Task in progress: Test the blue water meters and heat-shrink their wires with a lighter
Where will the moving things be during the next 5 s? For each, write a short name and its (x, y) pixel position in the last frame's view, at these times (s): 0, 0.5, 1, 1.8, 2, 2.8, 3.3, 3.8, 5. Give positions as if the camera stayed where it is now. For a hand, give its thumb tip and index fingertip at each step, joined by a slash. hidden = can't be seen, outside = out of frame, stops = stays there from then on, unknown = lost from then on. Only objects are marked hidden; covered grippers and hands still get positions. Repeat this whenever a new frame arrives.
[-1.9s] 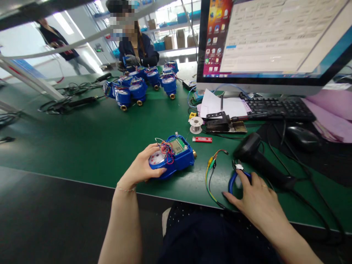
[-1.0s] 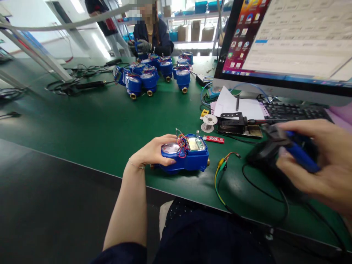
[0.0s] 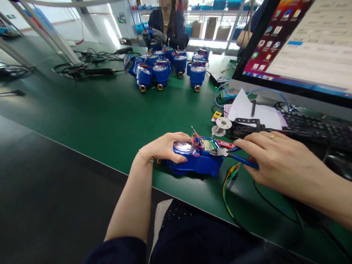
right hand: (246, 156)/(234, 144) (245, 156)/(231, 144) (246, 154)/(229, 146) (249, 153)/(232, 147) (250, 156)/(229, 147) (245, 159)/(227, 149) (247, 157)/(230, 150) stops

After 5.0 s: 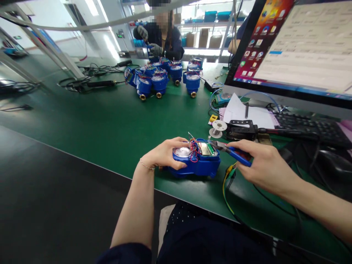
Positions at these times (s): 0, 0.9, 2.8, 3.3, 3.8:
blue water meter with exposed wires: (194, 159) (183, 154) (175, 84) stops
blue-handled cutting pliers: (231, 151) (193, 193) hidden hidden hidden
blue water meter with exposed wires: (159, 84) (159, 84) (158, 80) (155, 88) (171, 129)
left hand: (185, 168)/(193, 150) (178, 171)/(177, 149) (163, 76)/(158, 73) (163, 84)/(152, 84) (165, 138)/(164, 120)
right hand: (238, 157)/(225, 147) (199, 200)/(192, 188) unknown

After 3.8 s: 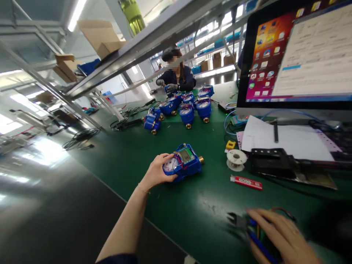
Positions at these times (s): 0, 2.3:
blue water meter with exposed wires: (182, 164) (191, 200)
left hand: (175, 175)/(174, 155) (197, 200)/(195, 179)

